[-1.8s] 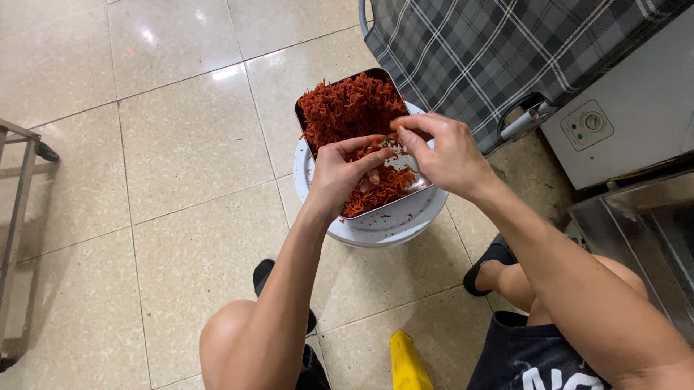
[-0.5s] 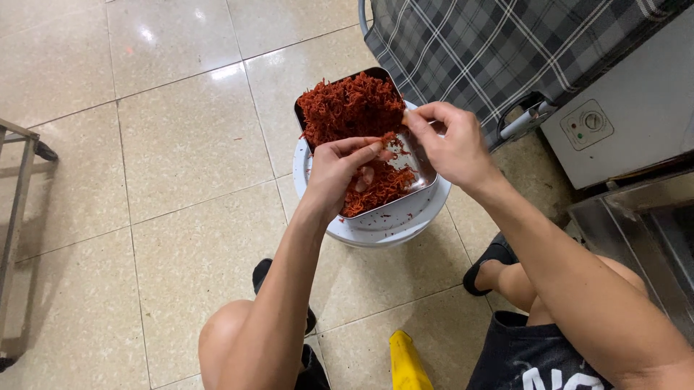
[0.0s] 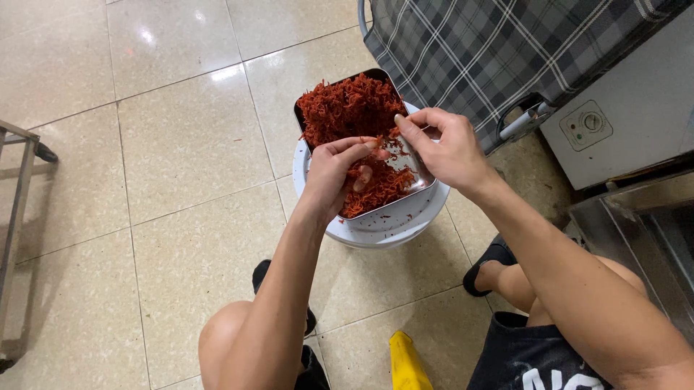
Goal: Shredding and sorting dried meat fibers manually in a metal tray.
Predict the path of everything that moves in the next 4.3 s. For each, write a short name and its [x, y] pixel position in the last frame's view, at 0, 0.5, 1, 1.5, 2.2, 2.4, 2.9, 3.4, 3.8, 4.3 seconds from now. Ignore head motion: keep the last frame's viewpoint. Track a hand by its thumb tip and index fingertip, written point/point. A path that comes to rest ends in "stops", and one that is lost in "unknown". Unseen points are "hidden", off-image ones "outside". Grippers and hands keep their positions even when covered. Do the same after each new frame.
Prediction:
clump of red dried meat fibers: [384, 139] [381, 142] [371, 151] [368, 154] [384, 140] stops
left hand: [368, 143]/[378, 141] [378, 150]/[386, 146] [356, 129]/[380, 143] [356, 124]/[386, 139] [371, 146]/[381, 133] [376, 146]/[384, 132] [363, 138]/[373, 134] [381, 150]/[387, 149] [369, 143]/[379, 144] [367, 143]/[378, 145]
right hand: [399, 122]/[398, 133] [388, 141]/[387, 137] [391, 138]/[391, 127] [380, 152]/[379, 142] [401, 130]/[401, 125] [388, 139]/[390, 140] [390, 136]/[394, 139] [391, 135]/[395, 140] [399, 134]/[398, 128] [398, 124]/[400, 125]

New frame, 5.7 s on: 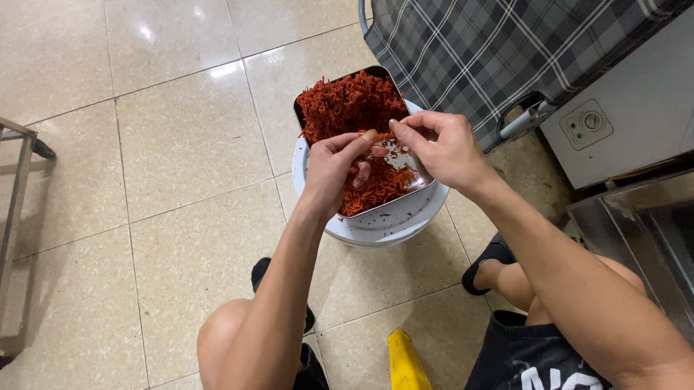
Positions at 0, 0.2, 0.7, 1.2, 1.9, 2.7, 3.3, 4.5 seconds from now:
right hand: [397, 126]/[395, 131] [392, 129]/[392, 134] [392, 131]/[393, 132] [403, 118]/[394, 125] [394, 130]/[396, 134] [404, 122]/[402, 127] [397, 128]/[398, 128] [393, 141]/[393, 131]

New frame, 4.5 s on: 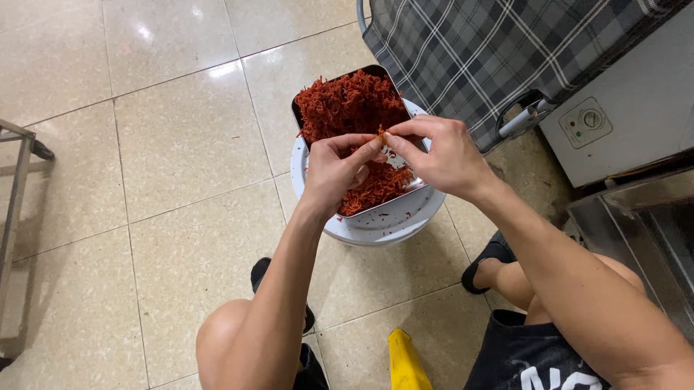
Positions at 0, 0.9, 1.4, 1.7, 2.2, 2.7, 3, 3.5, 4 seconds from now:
clump of red dried meat fibers: [383, 134] [384, 136] [377, 145] [365, 153] [375, 144] [374, 145] [389, 136] stops
left hand: [375, 142]/[380, 140] [369, 148]/[375, 143] [356, 119]/[376, 143] [349, 114]/[380, 136] [351, 116]/[382, 135] [357, 114]/[386, 131] [379, 142]/[387, 143] stops
right hand: [391, 139]/[391, 130] [398, 134]/[392, 122] [393, 150]/[394, 140] [381, 156]/[384, 147] [393, 133]/[396, 130] [388, 140]/[390, 136] [395, 124]/[396, 129] [404, 122]/[398, 123] [398, 127]/[395, 123]

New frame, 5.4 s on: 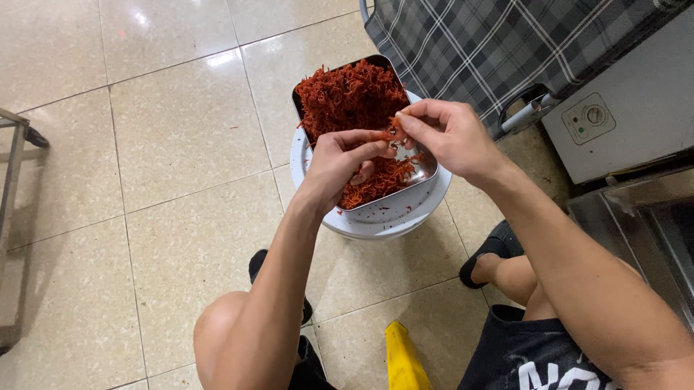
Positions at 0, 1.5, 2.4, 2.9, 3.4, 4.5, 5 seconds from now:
clump of red dried meat fibers: [393, 131] [380, 135] [377, 130] [376, 127] [379, 132] [379, 125] [379, 125]
left hand: [382, 146]/[390, 135] [376, 138]/[377, 135] [371, 134]/[374, 130] [367, 130]/[372, 127] [376, 135]/[379, 131] [366, 130]/[366, 128] [366, 131]/[367, 130]
right hand: [404, 121]/[396, 125] [391, 142]/[384, 135] [385, 136]/[384, 126] [387, 131]/[384, 124] [389, 132]/[388, 128] [397, 117]/[396, 116] [397, 119]/[395, 112]

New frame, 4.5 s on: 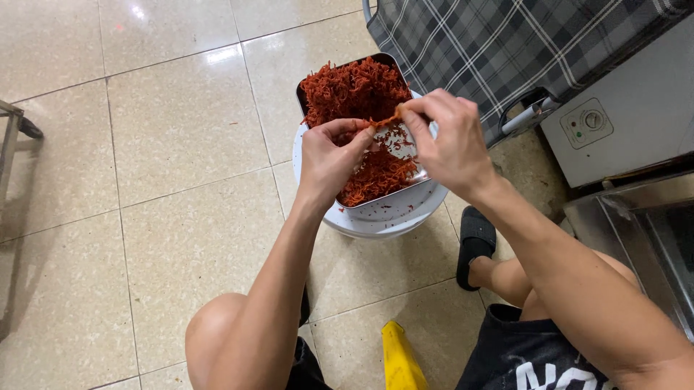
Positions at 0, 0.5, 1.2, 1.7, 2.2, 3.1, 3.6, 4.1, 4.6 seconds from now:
clump of red dried meat fibers: [384, 122] [384, 122] [383, 126] [377, 128] [378, 124] [385, 125] [381, 126] [383, 127] [366, 127]
right hand: [403, 115]/[402, 115] [403, 118]/[400, 110] [394, 127]/[391, 122] [390, 132]/[388, 127] [393, 125]/[388, 119] [397, 123]/[396, 122] [392, 131]/[390, 127] [394, 134]/[393, 131] [413, 111]/[409, 105]

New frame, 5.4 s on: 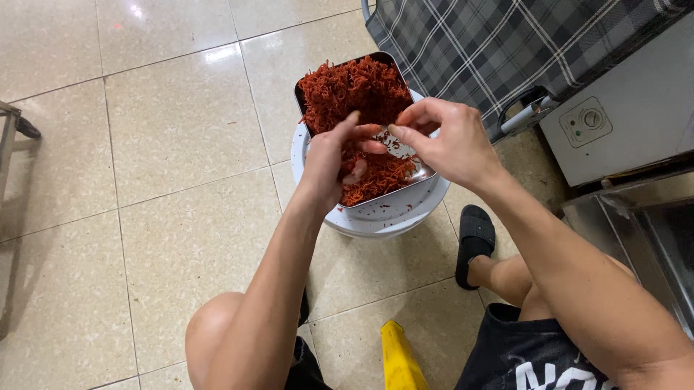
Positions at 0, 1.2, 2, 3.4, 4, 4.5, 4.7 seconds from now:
clump of red dried meat fibers: [358, 152] [365, 148] [387, 127] [365, 150] [369, 143] [387, 129] [390, 128]
left hand: [352, 114]/[376, 130] [351, 107]/[378, 116] [379, 133]/[386, 132] [359, 125]/[378, 119] [363, 125]/[381, 123] [382, 139]/[392, 136] [381, 137]/[391, 135]
right hand: [397, 129]/[400, 120] [377, 151]/[376, 139] [396, 126]/[394, 122] [381, 147]/[380, 142] [392, 126]/[395, 120] [395, 121]/[394, 117] [398, 119]/[395, 116]

